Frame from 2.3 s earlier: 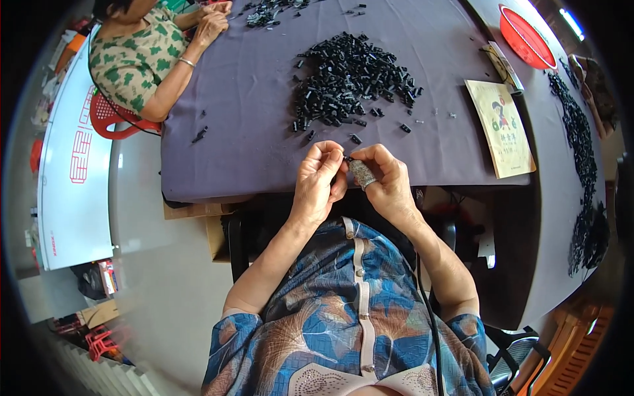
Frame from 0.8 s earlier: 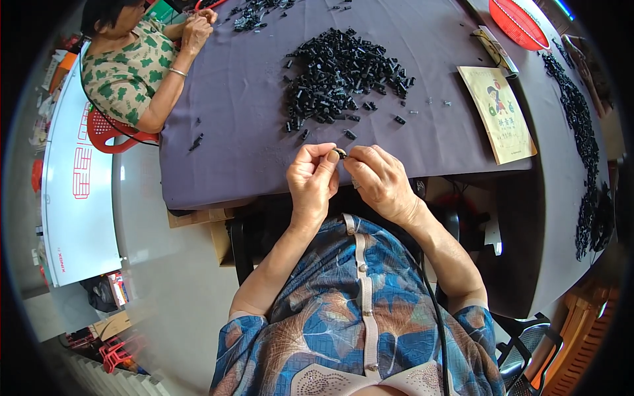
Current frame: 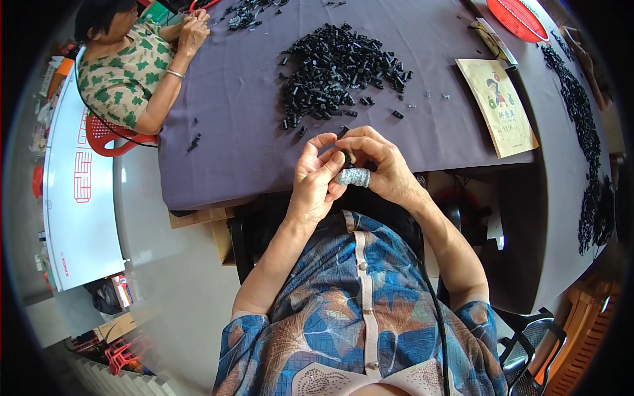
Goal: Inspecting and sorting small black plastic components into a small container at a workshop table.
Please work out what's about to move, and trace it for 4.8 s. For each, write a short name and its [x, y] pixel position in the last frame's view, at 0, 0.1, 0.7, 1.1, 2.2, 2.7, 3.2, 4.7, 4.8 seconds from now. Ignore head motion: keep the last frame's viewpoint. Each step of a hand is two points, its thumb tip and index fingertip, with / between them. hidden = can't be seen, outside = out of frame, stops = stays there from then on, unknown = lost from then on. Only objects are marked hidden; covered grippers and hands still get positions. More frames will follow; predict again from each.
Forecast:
black plastic socket: [346, 158] [347, 159] [348, 161] [344, 164] [196, 202] hidden hidden hidden hidden
left hand: [337, 150]/[333, 137] [338, 151]/[334, 137] [338, 151]/[340, 139] [336, 156]/[338, 143] [183, 183]/[193, 178] [218, 230]/[221, 228] [197, 224]/[194, 221] [299, 134]/[300, 127] [301, 136]/[302, 127]
right hand: [343, 173]/[341, 143] [343, 174]/[340, 147] [345, 172]/[342, 155] [348, 174]/[342, 161] [425, 110]/[423, 104] [432, 110]/[430, 101] [431, 117]/[423, 102] [428, 126]/[414, 106] [428, 125]/[416, 105]

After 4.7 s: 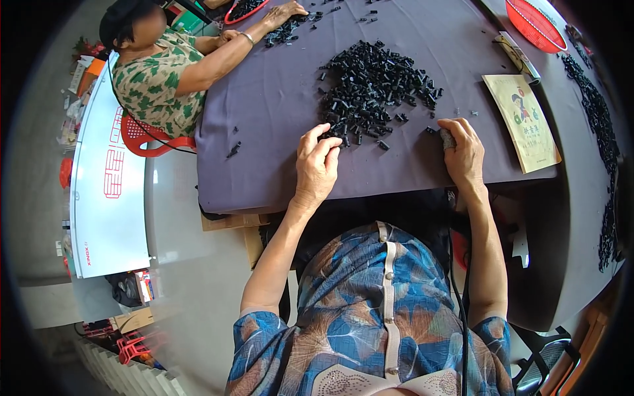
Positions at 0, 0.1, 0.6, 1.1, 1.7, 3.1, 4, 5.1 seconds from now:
left hand: [335, 147]/[336, 140] [337, 149]/[339, 140] [338, 147]/[339, 139] [320, 148]/[319, 138] [328, 144]/[326, 129] [330, 150]/[328, 142] [335, 157]/[334, 153] [346, 144]/[346, 139]

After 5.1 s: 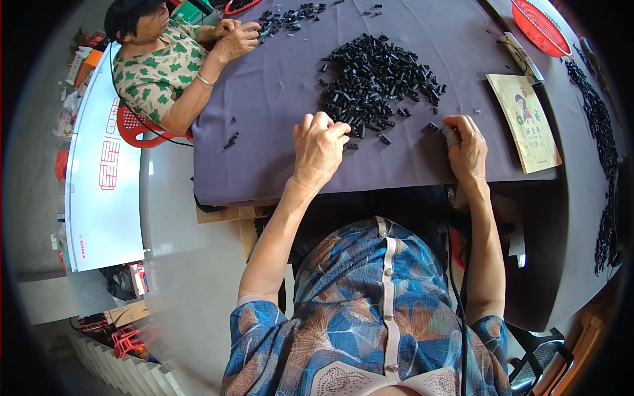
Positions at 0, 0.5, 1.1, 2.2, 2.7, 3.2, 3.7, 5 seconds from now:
black plastic socket: hidden hidden hidden hidden hidden hidden [379, 148] [364, 166]
left hand: [346, 137]/[347, 132] [342, 146]/[338, 142] [325, 150]/[323, 143] [360, 139]/[355, 130] [355, 135]/[350, 126] [354, 139]/[355, 128] [381, 153]/[382, 141] [354, 163]/[358, 159]
right hand: [458, 140]/[450, 122] [460, 138]/[452, 120] [422, 157]/[412, 142] [418, 162]/[408, 144] [418, 163]/[406, 144] [418, 161]/[407, 144] [405, 165]/[399, 149] [387, 171]/[382, 155]

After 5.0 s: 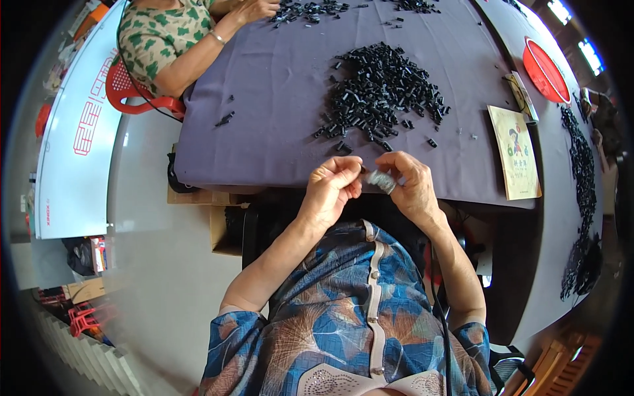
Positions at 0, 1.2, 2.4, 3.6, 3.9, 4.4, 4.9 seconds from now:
black plastic socket: [362, 168] [326, 138] stops
left hand: [352, 164]/[356, 160] [317, 136]/[320, 131] stops
right hand: [382, 176]/[382, 160] [366, 137]/[362, 131] [369, 145]/[359, 132] [367, 136]/[349, 122] [362, 136]/[346, 125] [378, 137]/[363, 126] [371, 133]/[357, 125]

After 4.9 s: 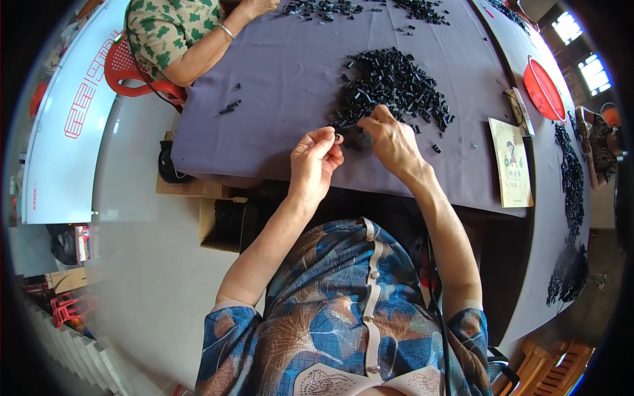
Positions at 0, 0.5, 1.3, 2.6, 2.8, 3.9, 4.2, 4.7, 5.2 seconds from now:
black plastic socket: [336, 137] [337, 137] [370, 154] [369, 156] [372, 159] [376, 170] [377, 172] [378, 173] [374, 168]
right hand: [377, 134]/[364, 125] [376, 134]/[371, 124] [388, 174]/[383, 158] [378, 167]/[381, 160] [379, 167]/[384, 159] [369, 182]/[375, 162] [370, 188]/[372, 165] [370, 186]/[373, 169] [367, 179]/[370, 162]

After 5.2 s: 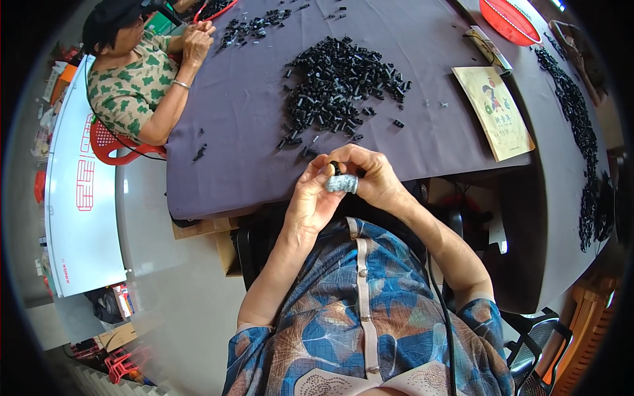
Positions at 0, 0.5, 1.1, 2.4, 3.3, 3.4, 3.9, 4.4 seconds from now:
left hand: [326, 169]/[325, 155] [350, 162]/[343, 161] [306, 152]/[305, 152] [307, 149]/[306, 150] [392, 111]/[394, 107] [386, 119]/[390, 112] [392, 127]/[393, 119] [393, 122]/[398, 113]
right hand: [330, 181]/[328, 164] [345, 146]/[341, 158] [416, 112]/[403, 103] [419, 126]/[414, 116] [437, 118]/[436, 110] [434, 118]/[434, 113] [423, 125]/[424, 116] [425, 125]/[425, 115]

